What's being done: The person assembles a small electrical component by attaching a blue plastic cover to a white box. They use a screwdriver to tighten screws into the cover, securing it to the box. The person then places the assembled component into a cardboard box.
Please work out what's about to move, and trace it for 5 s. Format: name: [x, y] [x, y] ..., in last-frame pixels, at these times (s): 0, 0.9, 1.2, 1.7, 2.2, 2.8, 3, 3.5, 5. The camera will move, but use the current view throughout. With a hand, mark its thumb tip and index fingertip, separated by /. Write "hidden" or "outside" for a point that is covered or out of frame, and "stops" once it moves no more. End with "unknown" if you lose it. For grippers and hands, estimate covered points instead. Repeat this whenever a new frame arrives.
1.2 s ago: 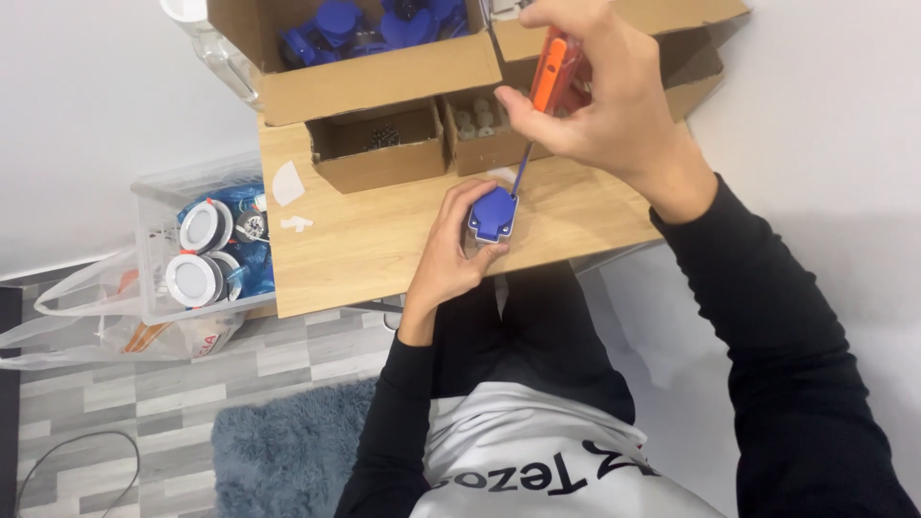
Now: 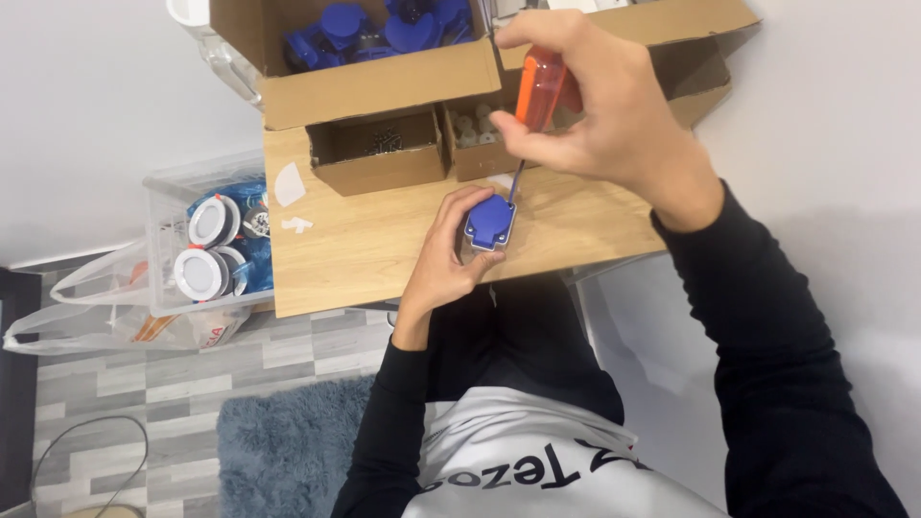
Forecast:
orange-handled screwdriver: [532, 118] [535, 114] [525, 100] [531, 108] [531, 103] [535, 106] [540, 109] [652, 97] [529, 175]
left hand: [506, 251]/[492, 192] [498, 248]/[491, 189] [498, 247]/[491, 188] [498, 246]/[490, 187] [499, 247]/[491, 187] [501, 247]/[490, 187] [501, 246]/[491, 187] [501, 247]/[486, 190] [500, 244]/[471, 204]
right hand: [491, 118]/[505, 49] [486, 121]/[518, 39] [539, 123]/[503, 26] [500, 116]/[520, 37] [534, 131]/[524, 24] [547, 130]/[530, 21] [520, 146]/[539, 35] [647, 89]/[726, 7] [525, 230]/[521, 177]

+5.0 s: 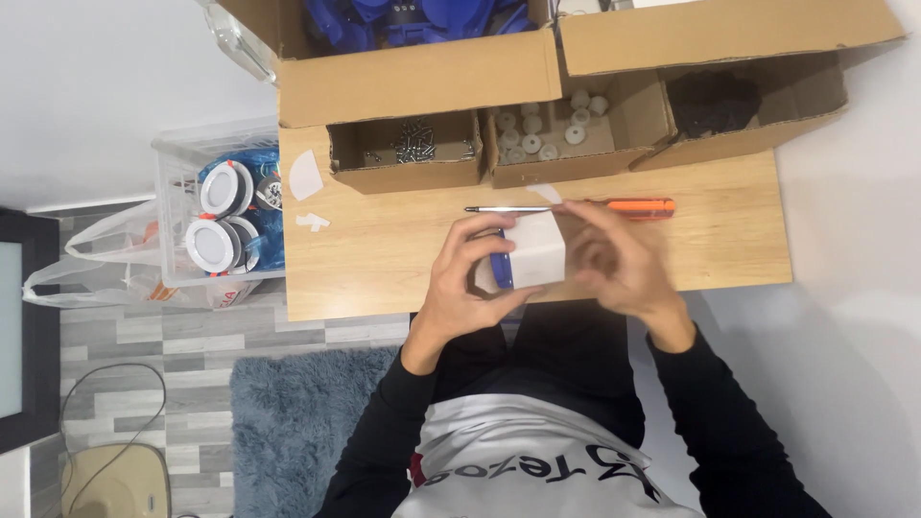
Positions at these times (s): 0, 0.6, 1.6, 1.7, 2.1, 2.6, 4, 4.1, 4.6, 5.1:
left hand: [539, 285]/[511, 243] [535, 292]/[514, 219] [535, 289]/[520, 216] [534, 287]/[523, 225] [540, 305]/[519, 217] [538, 301]/[515, 218] [546, 297]/[528, 223] [543, 290]/[532, 231] [547, 295]/[521, 209] [543, 289]/[524, 213]
right hand: [568, 270]/[568, 203] [546, 304]/[546, 209] [540, 291]/[543, 222] [541, 304]/[543, 214] [553, 292]/[556, 219] [549, 287]/[552, 219] [546, 284]/[542, 220] [547, 286]/[543, 223] [544, 280]/[544, 220] [545, 280]/[546, 210]

